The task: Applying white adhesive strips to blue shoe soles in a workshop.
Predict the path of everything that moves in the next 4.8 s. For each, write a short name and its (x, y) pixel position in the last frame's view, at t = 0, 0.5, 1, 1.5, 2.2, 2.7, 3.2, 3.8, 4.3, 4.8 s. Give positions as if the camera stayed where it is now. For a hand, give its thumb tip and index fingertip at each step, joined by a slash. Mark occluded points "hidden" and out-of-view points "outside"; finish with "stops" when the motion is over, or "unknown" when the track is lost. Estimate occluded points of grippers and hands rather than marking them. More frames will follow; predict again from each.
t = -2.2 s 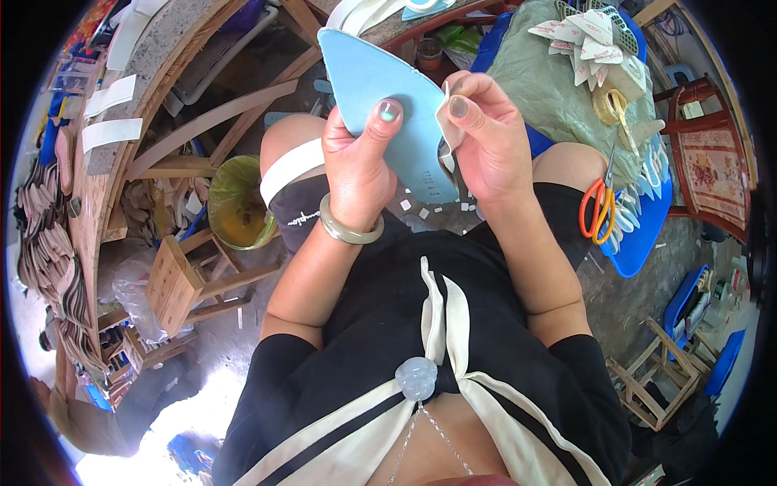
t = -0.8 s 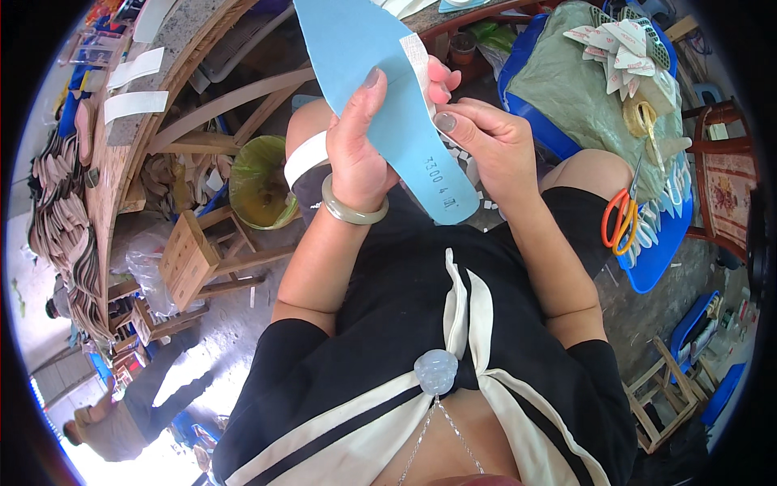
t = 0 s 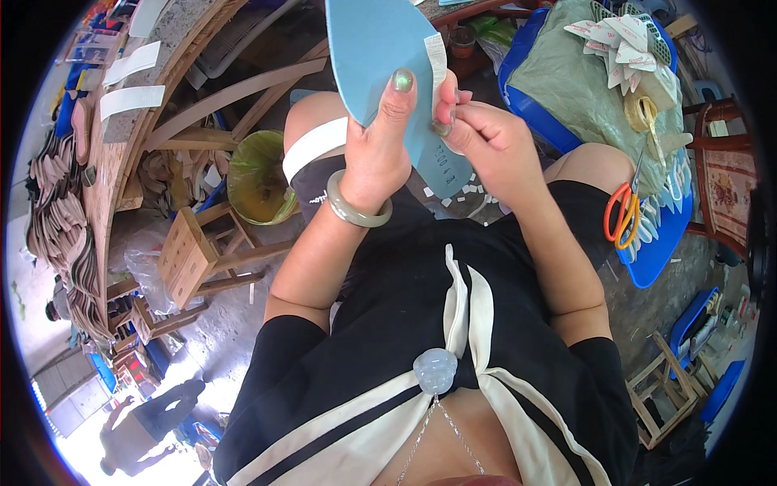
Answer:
blue pointed shoe sole: (407, 97) (416, 109) (407, 90) (325, 87) (264, 121) (260, 134) (379, 107) (457, 115) (453, 141) (419, 116)
white adhesive strip: (437, 79) (450, 148) (458, 140) (429, 115) (418, 143) (418, 150) (463, 117) (494, 83) (458, 63) (367, 36)
left hand: (409, 76)/(445, 63) (410, 65)/(432, 39) (431, 114)/(452, 87) (350, 85)/(377, 58) (265, 119)/(324, 76) (283, 151)/(323, 76) (420, 177)/(416, 128) (466, 139)/(466, 115) (480, 101)/(484, 83) (375, 58)/(406, 34)
right hand: (439, 127)/(430, 122) (440, 95)/(433, 101) (433, 61)/(433, 79) (464, 123)/(452, 98) (464, 163)/(457, 137) (440, 176)/(431, 140) (475, 124)/(479, 112) (538, 71)/(522, 41) (499, 56)/(496, 37) (451, 98)/(444, 79)

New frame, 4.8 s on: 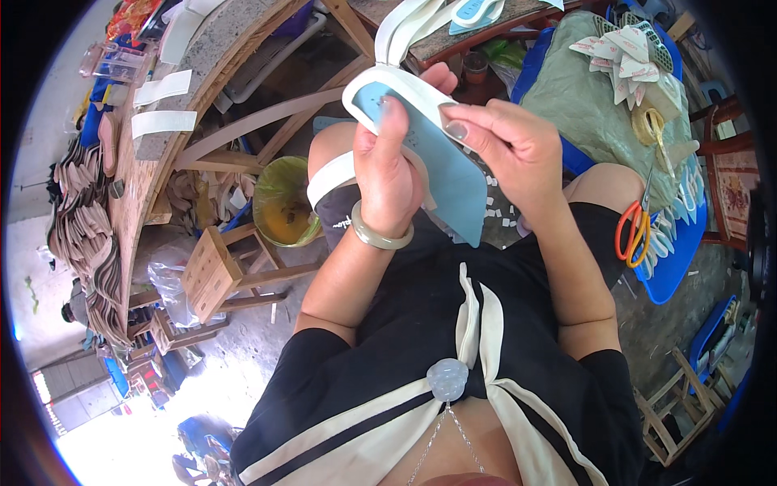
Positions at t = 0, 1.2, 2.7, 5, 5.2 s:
blue pointed shoe sole: (431, 148) (439, 151) (438, 133) (402, 158) (405, 154)
white adhesive strip: (382, 75) (368, 64) (394, 45) (359, 109) (357, 96)
orange-handled scissors: (635, 226) (635, 226) (635, 226) (575, 166) (575, 155)
left hand: (389, 97)/(417, 71) (415, 95)/(427, 96) (470, 128)/(468, 107) (410, 147)/(428, 140) (426, 148)/(437, 148)
right hand: (459, 130)/(453, 113) (461, 151)/(459, 137) (475, 156)/(467, 152) (561, 182)/(581, 150) (573, 169)/(588, 143)

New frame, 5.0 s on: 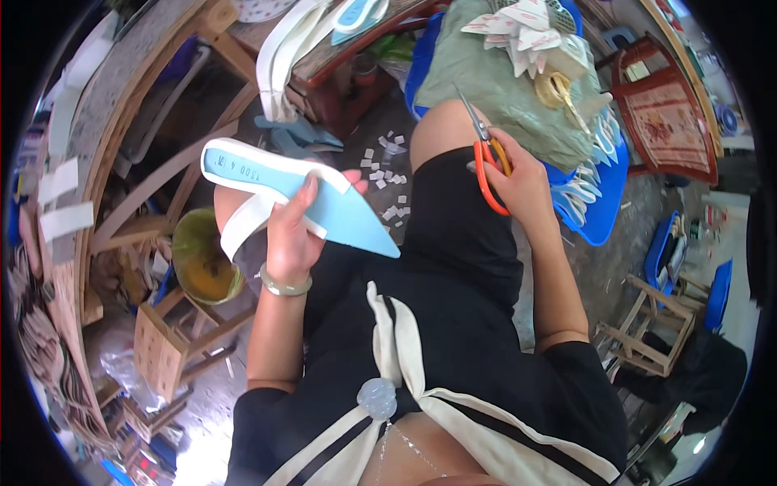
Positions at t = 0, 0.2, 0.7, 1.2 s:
blue pointed shoe sole: (303, 192) (306, 186) (363, 151) (328, 193)
white adhesive strip: (249, 151) (244, 136) (299, 82) (322, 105)
left hand: (309, 179)/(327, 165) (326, 175)/(338, 170) (389, 146)/(389, 140) (283, 111)/(339, 118)
right hand: (475, 170)/(491, 132) (485, 152)/(497, 123) (469, 147)/(464, 141) (382, 179)/(367, 193)

